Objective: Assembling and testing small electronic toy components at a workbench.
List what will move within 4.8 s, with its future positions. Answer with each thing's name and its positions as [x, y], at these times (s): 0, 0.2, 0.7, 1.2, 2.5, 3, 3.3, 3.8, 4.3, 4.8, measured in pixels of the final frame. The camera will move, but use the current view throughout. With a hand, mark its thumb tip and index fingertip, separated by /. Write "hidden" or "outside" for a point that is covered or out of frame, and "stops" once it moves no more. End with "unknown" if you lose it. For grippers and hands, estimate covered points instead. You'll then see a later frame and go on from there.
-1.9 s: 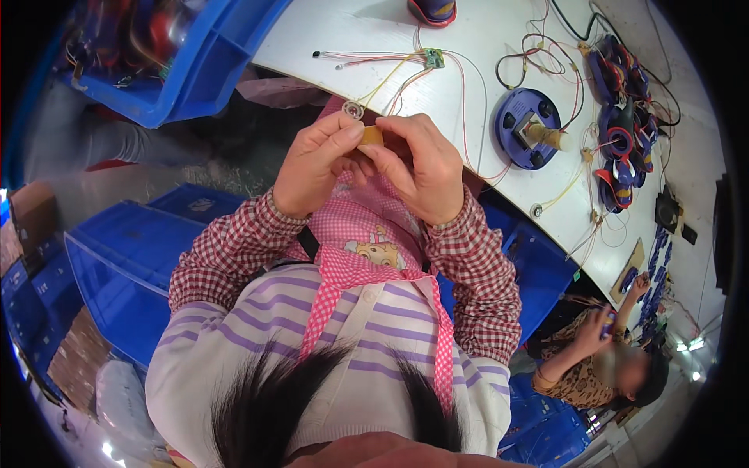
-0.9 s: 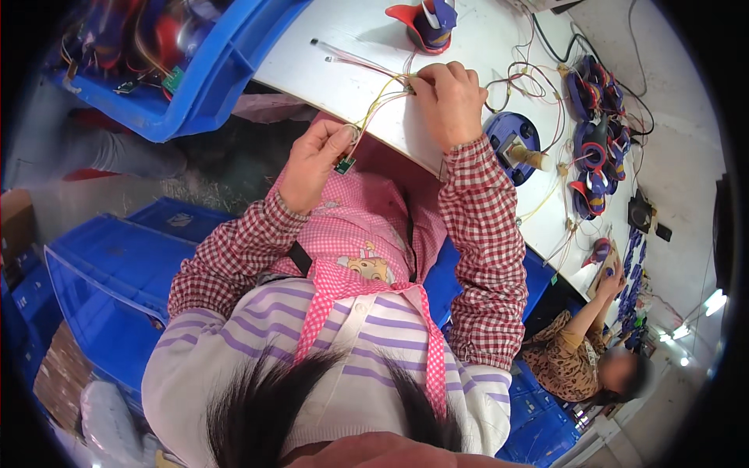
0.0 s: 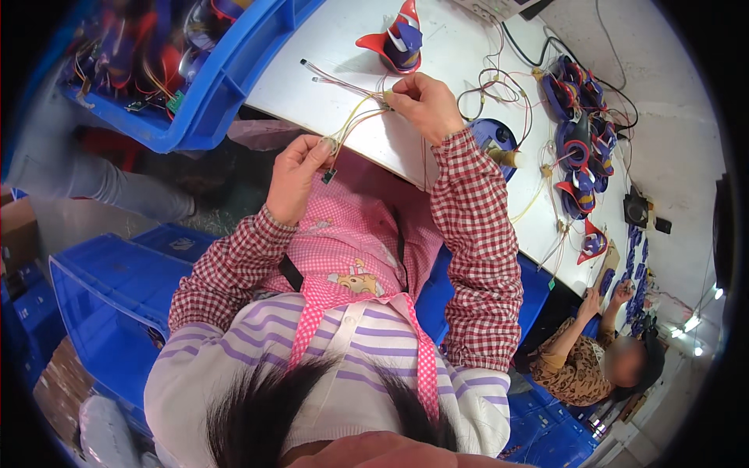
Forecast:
green circuit board with wires and speaker: [387, 101] [386, 100] [392, 104] [402, 108] stops
left hand: [325, 145]/[332, 147] [324, 146]/[330, 148] [326, 144]/[332, 148] [348, 165]/[351, 157] [357, 167]/[353, 154] [354, 166]/[351, 153] [352, 165]/[348, 152] [348, 164]/[346, 153] [341, 179]/[314, 135] [461, 179]/[475, 113]
right hand: [390, 99]/[395, 97] [388, 99]/[393, 96] [381, 155]/[385, 131] [354, 189]/[362, 171] [367, 191]/[372, 184] [365, 190]/[368, 183] unknown

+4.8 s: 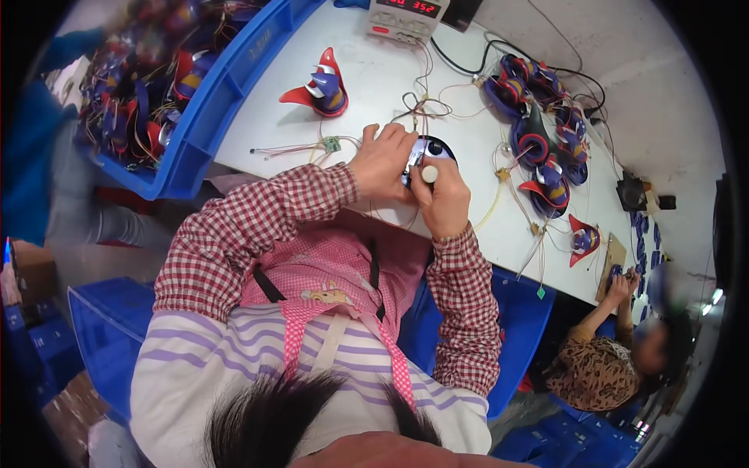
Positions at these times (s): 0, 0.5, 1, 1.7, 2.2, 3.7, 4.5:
purple toy head with red wings: [324, 90] [324, 90] [335, 81] [424, 144] hidden hidden hidden
green circuit board with wires and speaker: [331, 144] [331, 144] [337, 145] [455, 163] outside hidden hidden
round purple toy base: [427, 158] [427, 158] [427, 158] [432, 179] outside hidden hidden
battery test plug with handle: [426, 173] [470, 136] [466, 133] [466, 133] [466, 133] [466, 133] hidden
purple toy head with red wings: [532, 143] [532, 143] [532, 143] [532, 143] [532, 143] [532, 143] [573, 150]
tan circuit board with wires and speaker: [503, 174] [503, 174] [503, 174] [503, 174] [503, 174] [503, 174] [525, 190]
round purple toy base: hidden hidden hidden hidden hidden [524, 144] [547, 180]
left hand: [412, 201]/[414, 135] [332, 139]/[302, 115] [348, 103]/[321, 81] [420, 158]/[413, 118] unknown
right hand: [416, 174]/[427, 159] [468, 127]/[476, 129] [339, 147]/[349, 136] [446, 155]/[453, 141] [372, 59]/[373, 29] [549, 166]/[553, 162] [565, 196]/[563, 191]

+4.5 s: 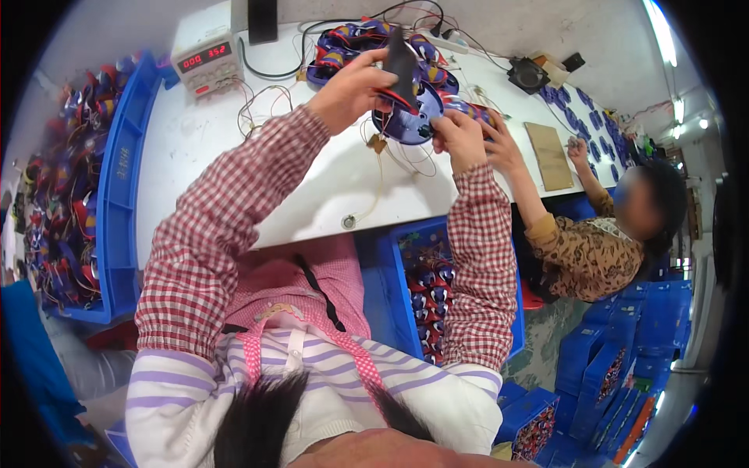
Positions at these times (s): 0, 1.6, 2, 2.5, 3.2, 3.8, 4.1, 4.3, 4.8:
battery test plug with handle: hidden [314, 120] [300, 149] [297, 176] [290, 172] stops
purple toy head with red wings: [398, 76] [187, 164] stops
tan circuit board with wires and speaker: [377, 143] [184, 202] [190, 213] [190, 213] [190, 213] [201, 211] [193, 212] [186, 217] [183, 211]
round purple toy base: [410, 117] [307, 176] [298, 178] [298, 179] [285, 179] stops
left hand: [395, 83]/[400, 65] [202, 192]/[188, 183] [276, 172]/[269, 162] [275, 174]/[273, 165] [236, 186]/[233, 181] [238, 282]/[241, 285] [225, 286]/[218, 280] [222, 274]/[202, 266] [212, 288]/[208, 278]
right hand: [433, 119]/[432, 117] [303, 127]/[320, 110] [299, 144]/[308, 136] [299, 183]/[297, 167] [291, 178]/[298, 156] [246, 275]/[240, 269] [243, 274]/[238, 265] [220, 245]/[210, 227] [206, 205]/[199, 198]

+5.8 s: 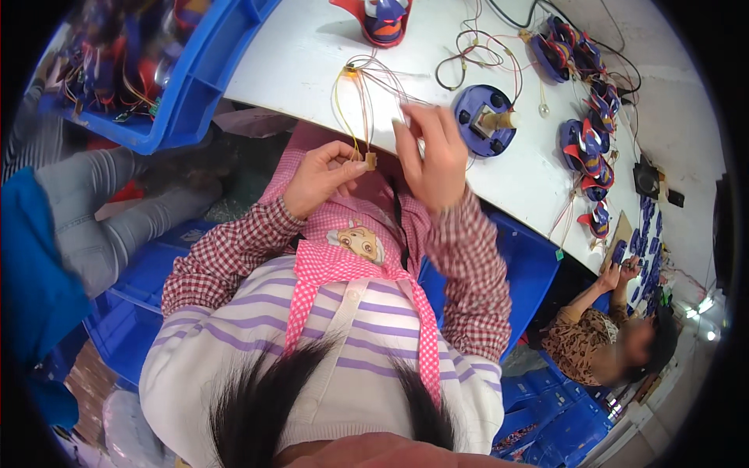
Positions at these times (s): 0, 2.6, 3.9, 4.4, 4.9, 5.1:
battery test plug with handle: [494, 121] [494, 121] [510, 120] [523, 125] [555, 112] [555, 112]
left hand: [360, 169]/[361, 164] [366, 162]/[367, 168] [447, 169]/[455, 94] [468, 147]/[479, 82] [388, 54]/[349, 34] [399, 43]/[359, 29]
right hand: [397, 128]/[399, 108] [379, 177]/[379, 166] [494, 137]/[518, 119] [510, 115]/[521, 110] [548, 109]/[564, 109] [403, 100]/[406, 76]

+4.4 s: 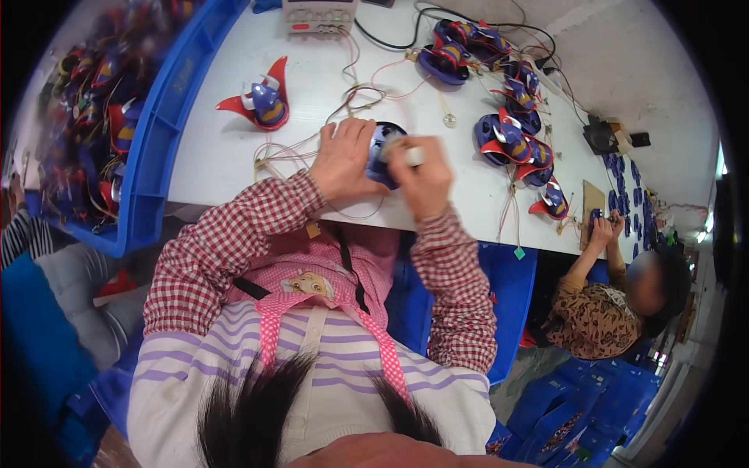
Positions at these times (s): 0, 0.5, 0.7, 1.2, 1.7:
battery test plug with handle: [401, 153] [424, 126] stops
purple toy head with red wings: [264, 103] [270, 100] [278, 92] [283, 89] [391, 140]
tan circuit board with wires and speaker: [261, 164] [261, 164] [261, 164] [343, 137] [430, 154]
left hand: [383, 187]/[374, 123] [289, 127]/[257, 117] [297, 113]/[267, 109] [295, 99]/[301, 89] [392, 166]/[374, 122]
right hand: [403, 144]/[412, 135] [448, 121]/[467, 114] [301, 168]/[295, 147] [349, 143]/[350, 136] [411, 141]/[425, 131]

